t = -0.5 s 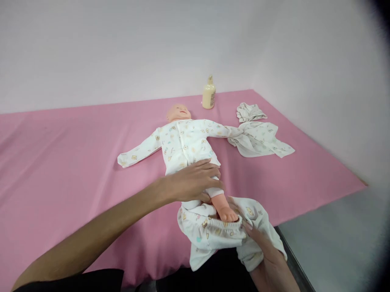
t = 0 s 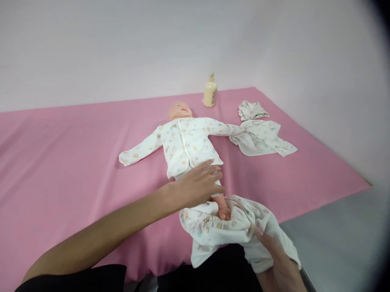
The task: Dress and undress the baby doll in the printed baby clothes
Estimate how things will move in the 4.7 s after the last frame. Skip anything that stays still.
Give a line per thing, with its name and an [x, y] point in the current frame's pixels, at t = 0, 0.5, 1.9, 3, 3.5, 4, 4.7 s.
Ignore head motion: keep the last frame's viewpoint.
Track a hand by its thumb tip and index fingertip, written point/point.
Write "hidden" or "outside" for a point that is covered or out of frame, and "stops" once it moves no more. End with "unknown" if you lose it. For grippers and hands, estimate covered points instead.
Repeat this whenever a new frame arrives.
printed white baby pants: [229, 223] [230, 219] [222, 211] [218, 203] [218, 205] [218, 208] [216, 204]
left hand: [213, 194]/[220, 193] [217, 194]/[230, 185] [215, 186]/[217, 185] [213, 169]/[220, 161] [207, 163]/[214, 161] [209, 164]/[213, 159] [217, 165]/[210, 167]

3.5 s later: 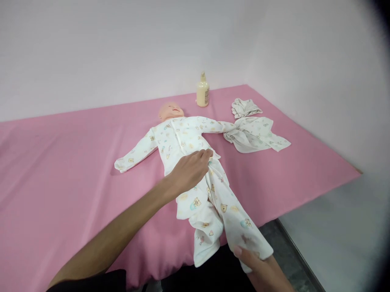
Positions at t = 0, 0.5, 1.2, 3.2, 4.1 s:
printed white baby pants: [216, 204] [216, 207] [213, 204] [210, 206] [201, 195]
left hand: [202, 164]/[209, 161] [204, 164]/[209, 159] [212, 164]/[205, 167] [164, 133]/[174, 134] [159, 126]/[166, 129]

